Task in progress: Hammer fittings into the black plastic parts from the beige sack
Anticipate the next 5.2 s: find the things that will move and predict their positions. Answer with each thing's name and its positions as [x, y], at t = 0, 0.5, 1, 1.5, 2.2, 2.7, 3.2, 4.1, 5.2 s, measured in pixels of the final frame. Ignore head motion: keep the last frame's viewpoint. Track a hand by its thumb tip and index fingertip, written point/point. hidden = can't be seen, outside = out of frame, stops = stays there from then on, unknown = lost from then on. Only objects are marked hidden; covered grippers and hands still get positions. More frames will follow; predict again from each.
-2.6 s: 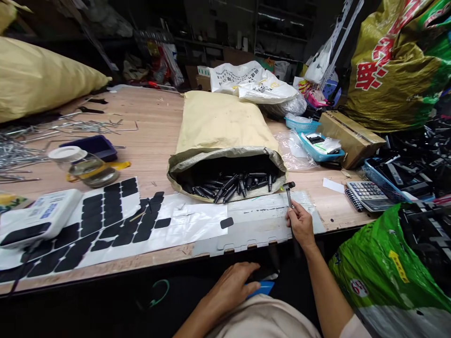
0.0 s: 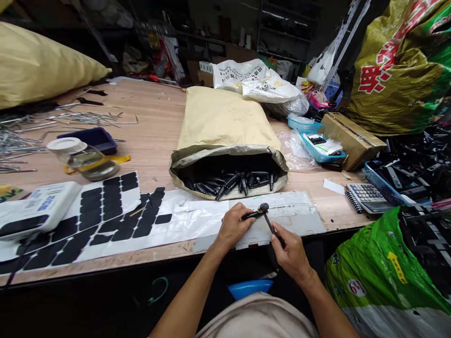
small hammer: [271, 227] [293, 203] [292, 202] [291, 202] [291, 203] [268, 228] [269, 226] [286, 204] [286, 205]
black plastic part: hidden hidden hidden [230, 182] [254, 212] [251, 212] [252, 212] [261, 279] hidden
left hand: [252, 218]/[256, 215] [255, 220]/[255, 216] [251, 274]/[254, 262] [234, 185]/[231, 180] [255, 215]/[256, 208] [252, 215]/[255, 212] [252, 215]/[256, 211] [257, 281]/[258, 280] [223, 193]/[218, 190]
right hand: [274, 235]/[269, 221] [292, 206]/[289, 198] [290, 207]/[288, 199] [290, 207]/[288, 199] [290, 207]/[288, 199] [272, 237]/[266, 222] [272, 236]/[266, 220] [286, 210]/[284, 202] [285, 211]/[283, 203]

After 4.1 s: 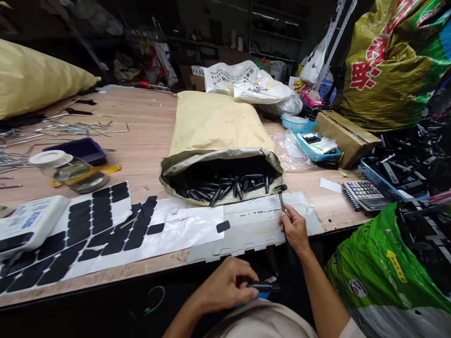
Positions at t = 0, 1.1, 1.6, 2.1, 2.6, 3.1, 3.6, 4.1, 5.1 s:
small hammer: [283, 207] [283, 207] [282, 208] [283, 208] [263, 234] [261, 237] [271, 228] [283, 209] [284, 208]
black plastic part: hidden [214, 197] [213, 202] [247, 218] [244, 221] [244, 221] [246, 221] [254, 263] hidden
left hand: [255, 289]/[256, 287] [218, 198]/[213, 196] [217, 203]/[215, 200] [247, 220]/[248, 216] [248, 222]/[250, 218] [246, 222]/[251, 219] [247, 223]/[249, 218] [256, 265]/[258, 262] [229, 195]/[226, 197]
right hand: [282, 212]/[280, 204] [282, 214]/[280, 205] [282, 214]/[279, 205] [282, 214]/[280, 203] [268, 244]/[262, 227] [265, 247]/[258, 231] [274, 237]/[269, 222] [283, 214]/[280, 205] [283, 215]/[281, 205]

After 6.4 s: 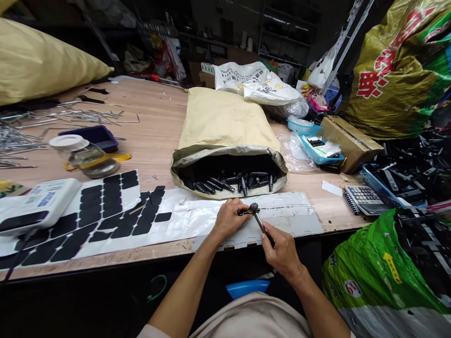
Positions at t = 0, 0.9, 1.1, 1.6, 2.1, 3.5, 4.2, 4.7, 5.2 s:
small hammer: [262, 226] [287, 203] [285, 204] [285, 205] [284, 203] [266, 227] [269, 224] [280, 204] [279, 203]
black plastic part: [245, 212] [248, 213] [256, 255] hidden hidden hidden hidden hidden hidden
black plastic part: hidden hidden hidden hidden hidden [247, 212] [248, 212] [248, 213] [254, 280]
left hand: [249, 214]/[252, 211] [253, 218]/[252, 214] [261, 259]/[263, 256] [261, 279]/[264, 268] [223, 171]/[217, 187] [249, 215]/[253, 212] [250, 215]/[254, 211] [249, 216]/[253, 212] [254, 287]/[257, 282]
right hand: [266, 235]/[260, 221] [285, 206]/[283, 199] [284, 207]/[282, 201] [283, 209]/[282, 201] [283, 209]/[281, 200] [269, 237]/[263, 221] [272, 231]/[268, 218] [279, 208]/[277, 201] [279, 210]/[276, 202]

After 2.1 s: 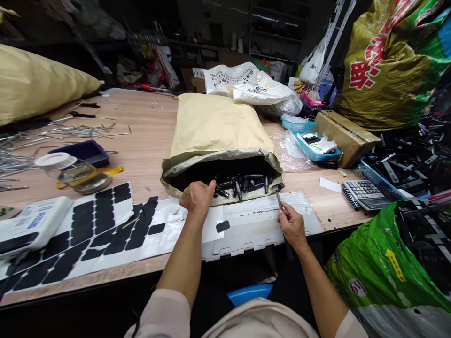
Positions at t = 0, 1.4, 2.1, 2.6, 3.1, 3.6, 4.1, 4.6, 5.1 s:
small hammer: [280, 205] [262, 231] [265, 228] [277, 206] [276, 205] [275, 206] [276, 206] [275, 206] [273, 210]
black plastic part: hidden [243, 217] [244, 217] [244, 218] [255, 286] hidden hidden hidden hidden
black plastic part: hidden hidden hidden hidden hidden hidden [219, 192] [248, 216] [246, 215]
left hand: [216, 176]/[211, 194] [245, 220]/[249, 216] [246, 220]/[250, 216] [245, 221]/[249, 216] [255, 294]/[257, 288] [245, 226]/[239, 236] [224, 195]/[217, 200] [246, 218]/[247, 215] [248, 219]/[249, 215]
right hand: [280, 211]/[278, 202] [265, 242]/[259, 226] [269, 235]/[264, 222] [276, 211]/[273, 203] [275, 212]/[273, 203] [275, 212]/[272, 204] [275, 212]/[272, 204] [275, 212]/[272, 204] [273, 218]/[270, 207]

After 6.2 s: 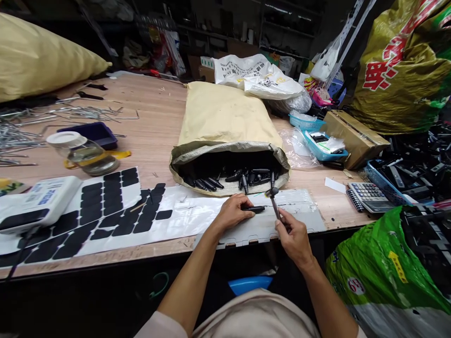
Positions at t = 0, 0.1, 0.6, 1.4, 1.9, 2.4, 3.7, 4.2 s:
small hammer: [277, 212] [282, 203] [283, 198] [282, 200] [283, 200] [268, 220] [278, 203] [276, 203]
black plastic part: [252, 208] [252, 209] [261, 270] hidden hidden hidden hidden hidden
black plastic part: hidden hidden hidden [243, 183] [251, 208] [248, 209] [252, 210] [264, 271]
left hand: [253, 213]/[252, 210] [253, 212]/[252, 210] [259, 274]/[258, 271] [248, 187]/[244, 188] [252, 213]/[252, 207] [252, 213]/[254, 208] [256, 215]/[256, 210] [261, 274]/[259, 274]
right hand: [278, 220]/[275, 208] [281, 211]/[280, 199] [282, 204]/[280, 196] [282, 204]/[279, 196] [282, 204]/[279, 197] [271, 229]/[266, 215] [277, 209]/[273, 200] [277, 210]/[273, 201]

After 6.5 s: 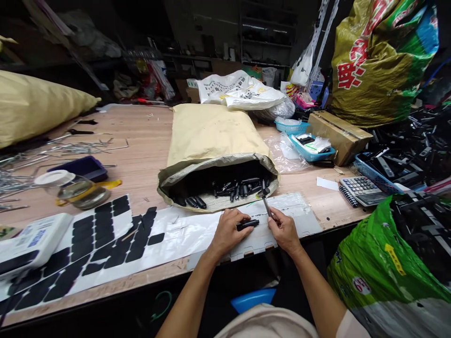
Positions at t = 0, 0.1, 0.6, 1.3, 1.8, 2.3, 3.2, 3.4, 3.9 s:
small hammer: [268, 210] [269, 210] [264, 236] [266, 233] [278, 206] stops
black plastic part: [201, 203] [201, 203] [201, 203] [201, 203] [201, 203] [201, 203] [201, 201] [201, 200] [227, 207]
left hand: [251, 226]/[251, 220] [250, 227]/[250, 221] [248, 226]/[249, 223] [248, 226]/[249, 223] [248, 226]/[248, 223] [249, 235]/[253, 236] [220, 204]/[216, 208] [209, 199]/[200, 202] [228, 213]/[222, 216]
right hand: [269, 218]/[266, 208] [269, 217]/[266, 208] [268, 244]/[263, 232] [269, 243]/[263, 228] [278, 212]/[276, 205] stops

